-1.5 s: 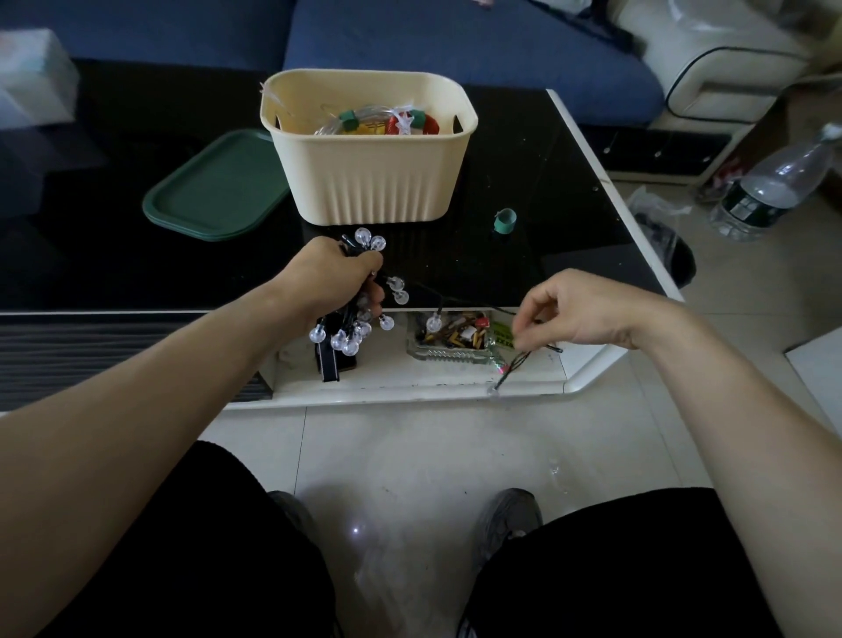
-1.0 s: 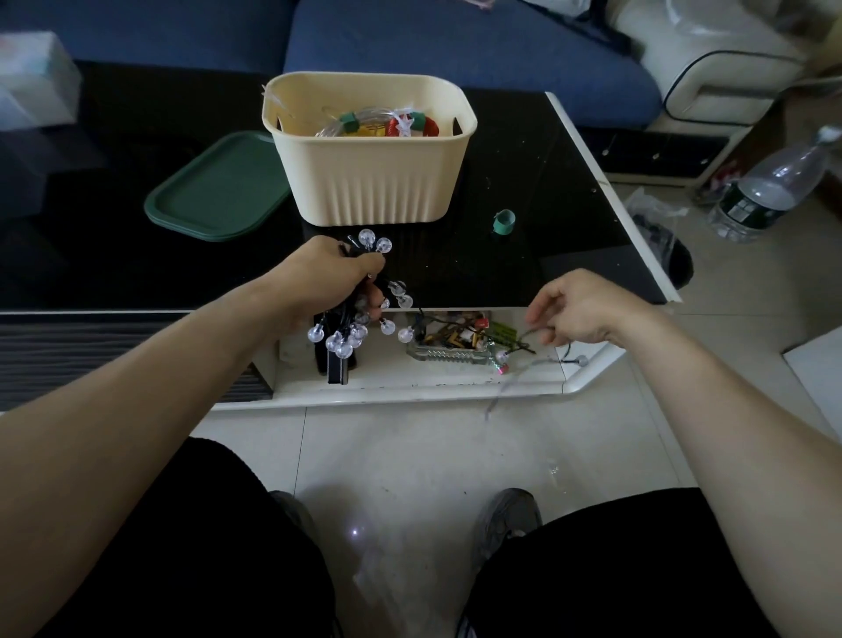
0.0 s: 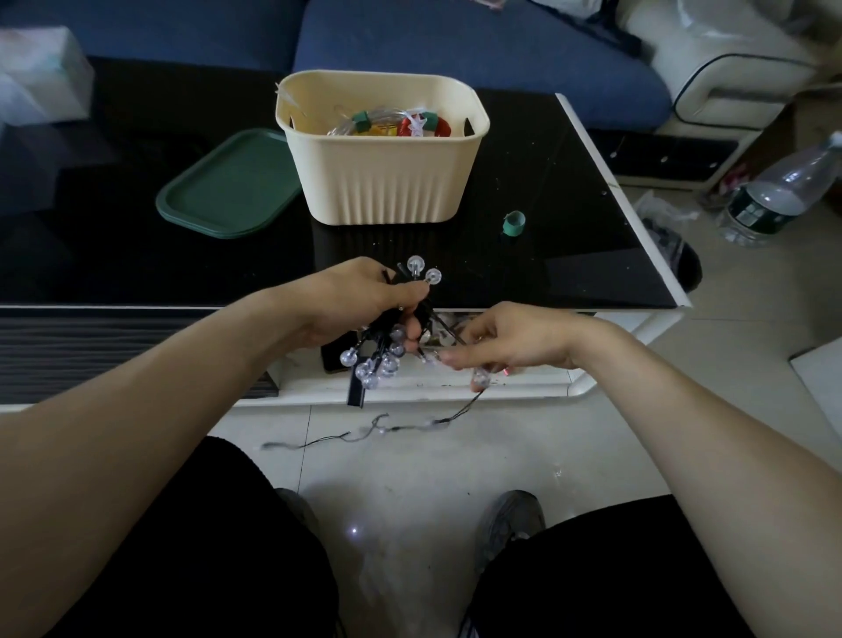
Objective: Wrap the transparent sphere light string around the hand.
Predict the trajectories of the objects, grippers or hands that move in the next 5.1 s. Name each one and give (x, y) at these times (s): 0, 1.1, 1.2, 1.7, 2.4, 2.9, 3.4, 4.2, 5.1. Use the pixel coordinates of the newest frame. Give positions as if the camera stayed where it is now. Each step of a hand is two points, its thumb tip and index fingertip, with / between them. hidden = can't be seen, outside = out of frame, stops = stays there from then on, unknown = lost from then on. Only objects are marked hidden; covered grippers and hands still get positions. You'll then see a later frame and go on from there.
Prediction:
black light string with clear sphere bulbs: (392, 326) (406, 304) (410, 304) (426, 319) (439, 352) (432, 328) (435, 332) (404, 318) (431, 342)
left hand: (428, 289)/(412, 323) (417, 269)/(424, 278) (429, 274)/(434, 283) (451, 297)/(466, 307) (479, 322)/(462, 350) (461, 293)/(461, 315) (475, 289)/(433, 320) (434, 273)/(417, 290) (468, 327)/(452, 339)
right hand: (435, 351)/(463, 371) (453, 339)/(447, 344) (450, 338)/(444, 344) (459, 329)/(455, 338) (461, 338)/(491, 318) (464, 359)/(475, 328) (447, 368)/(481, 346) (530, 283)/(527, 321) (446, 371)/(446, 373)

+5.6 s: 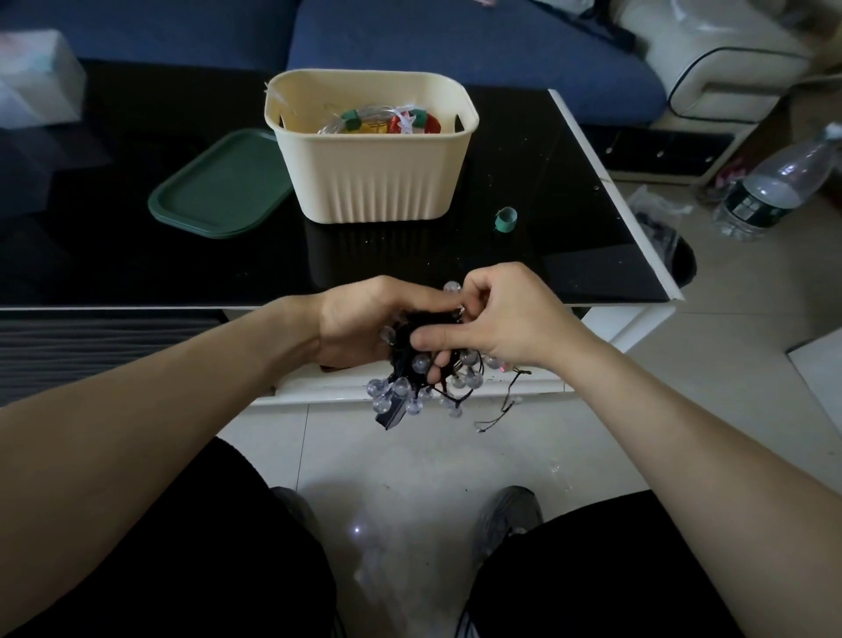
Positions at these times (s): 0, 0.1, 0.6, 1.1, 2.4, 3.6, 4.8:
black light string with clear sphere bulbs: (421, 358) (422, 362) (417, 357) (403, 319) (406, 311) (409, 319) (402, 308)
left hand: (467, 309)/(462, 351) (466, 345)/(445, 369) (449, 345)/(438, 349) (423, 296)/(428, 333) (434, 282)/(446, 300) (443, 283)/(420, 302) (424, 284)/(428, 295)
right hand: (413, 342)/(478, 320) (421, 331)/(478, 323) (441, 379)/(453, 355) (443, 320)/(467, 319) (433, 369)/(451, 376) (475, 284)/(486, 316) (423, 355)/(451, 375)

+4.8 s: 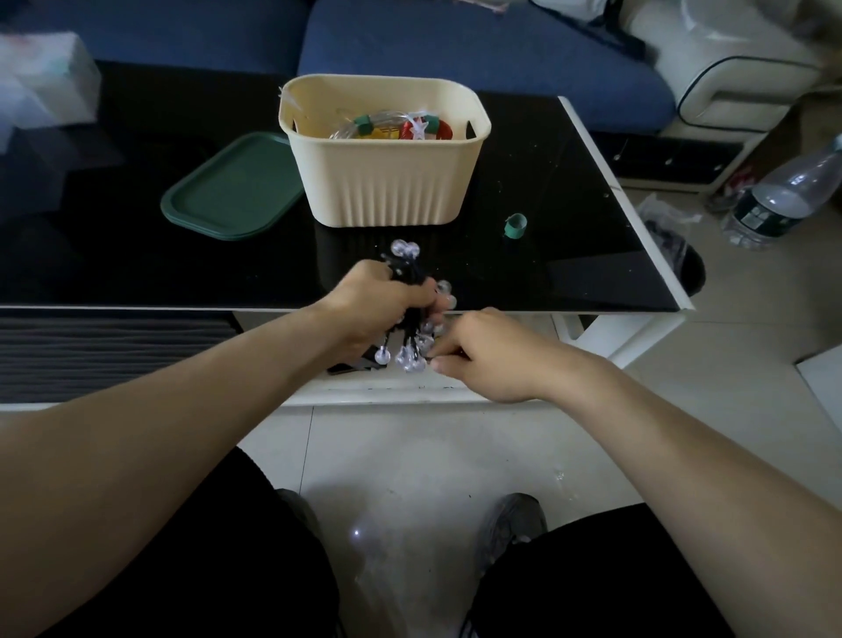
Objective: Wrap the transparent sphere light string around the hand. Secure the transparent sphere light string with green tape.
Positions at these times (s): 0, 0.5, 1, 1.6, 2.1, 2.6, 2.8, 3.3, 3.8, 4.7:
black light string with clear sphere bulbs: (412, 313) (437, 350) (431, 317) (422, 316) (417, 300) (419, 297) (417, 303) (414, 300) (416, 300) (429, 313)
green tape strip: (514, 226) (514, 226) (514, 226) (514, 226) (500, 233) (458, 264) (459, 275) (467, 264) (485, 247) (493, 272)
left hand: (435, 290)/(438, 300) (484, 302)/(484, 345) (461, 268)/(441, 294) (459, 271)/(432, 293) (453, 242)/(440, 275) (444, 244)/(440, 270) (466, 249)/(445, 290) (445, 293)/(440, 291) (443, 298)/(433, 295) (458, 297)/(460, 304)
right hand: (432, 361)/(461, 381) (435, 329)/(476, 319) (479, 302)/(478, 303) (535, 259)/(526, 233) (496, 246)/(504, 240) (467, 296)/(456, 273) (473, 297)/(448, 285) (500, 264)/(490, 266) (500, 238)/(478, 258) (469, 303)/(468, 275)

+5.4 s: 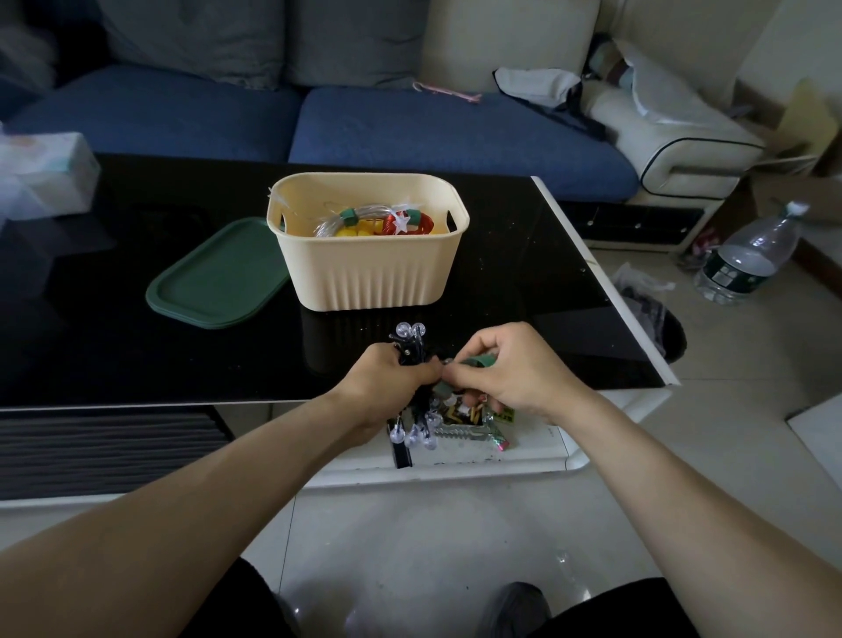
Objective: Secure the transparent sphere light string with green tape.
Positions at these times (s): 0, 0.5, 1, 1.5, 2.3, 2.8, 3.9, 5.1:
black light string with clear sphere bulbs: (417, 392) (429, 376) (437, 370) (443, 371) (434, 390) (437, 382) (443, 376) (426, 368)
green tape strip: (476, 360) (479, 340) (488, 341) (486, 356) (483, 379) (472, 360) (471, 359) (433, 345)
left hand: (442, 361)/(440, 375) (435, 360)/(461, 361) (423, 382)/(450, 358) (432, 375)/(462, 353) (420, 399)/(429, 398) (412, 384)/(446, 388) (436, 346)/(434, 346) (430, 347)/(416, 345)
right hand: (440, 369)/(452, 373) (443, 338)/(469, 346) (445, 335)/(459, 344) (455, 342)/(455, 343) (460, 370)/(432, 358) (449, 351)/(450, 349) (439, 339)/(444, 344) (434, 349)/(430, 320)

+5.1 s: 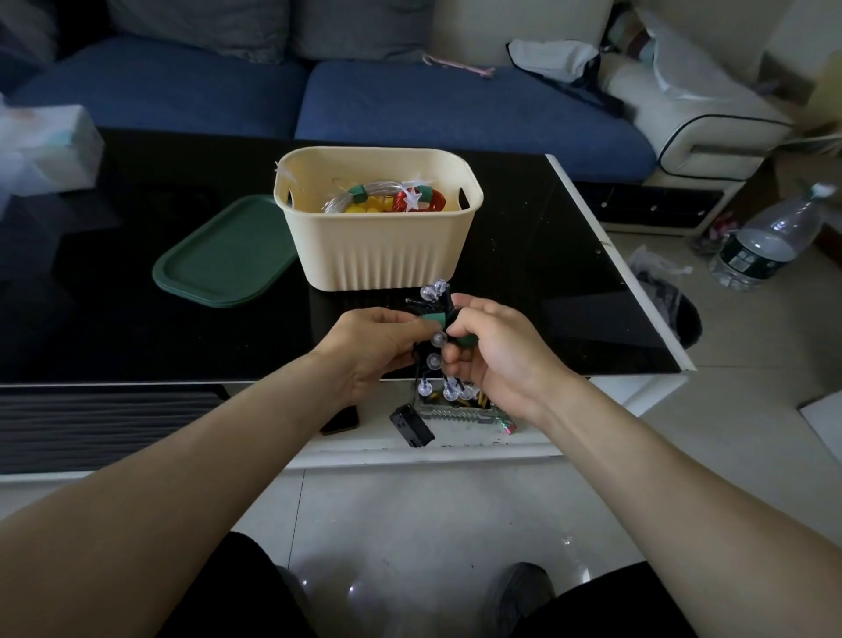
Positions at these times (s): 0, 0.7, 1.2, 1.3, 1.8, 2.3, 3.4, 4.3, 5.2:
black light string with clear sphere bulbs: (437, 350) (446, 355) (457, 357) (461, 356) (459, 359) (449, 347) (452, 355) (446, 355) (454, 362)
green tape strip: (445, 326) (441, 320) (451, 320) (452, 320) (470, 341) (484, 344) (475, 329) (475, 330) (482, 353)
left hand: (441, 328)/(427, 326) (448, 328)/(447, 342) (452, 331)/(467, 346) (450, 327)/(469, 343) (461, 322)/(468, 345) (451, 312)/(456, 323) (447, 330)/(469, 338) (442, 318)/(458, 336) (452, 336)/(471, 349)
right hand: (446, 331)/(442, 300) (452, 317)/(442, 310) (453, 323)/(450, 304) (458, 319)/(454, 304) (452, 313)/(455, 309) (461, 313)/(455, 292) (462, 340)/(460, 304) (450, 337)/(446, 327) (466, 347)/(483, 329)

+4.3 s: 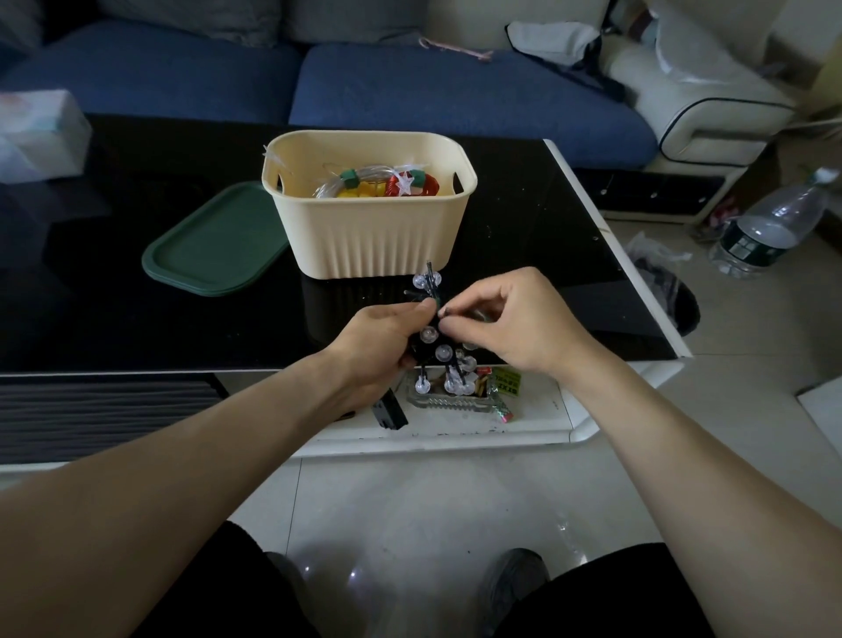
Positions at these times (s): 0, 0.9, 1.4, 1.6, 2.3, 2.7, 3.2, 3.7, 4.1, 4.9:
black light string with clear sphere bulbs: (438, 342) (446, 349) (444, 348) (439, 357) (436, 374) (452, 389) (445, 406) (429, 411) (440, 399) (463, 395)
green tape strip: (467, 317) (475, 340) (469, 341) (454, 326) (434, 320) (444, 321) (432, 331) (426, 340) (445, 333) (466, 371)
left hand: (435, 305)/(451, 323) (445, 323)/(464, 336) (441, 324)/(459, 334) (439, 320)/(443, 344) (432, 331)/(438, 350) (449, 365)/(456, 373) (441, 384)/(447, 397) (427, 388)/(430, 356) (438, 370)/(432, 299) (457, 367)/(464, 351)
right hand: (442, 323)/(438, 313) (458, 334)/(475, 316) (449, 319)/(450, 310) (457, 324)/(451, 313) (475, 365)/(432, 332) (439, 340)/(441, 337) (424, 345)/(449, 346) (417, 353)/(440, 360) (432, 342)/(450, 356) (449, 344)/(452, 348)

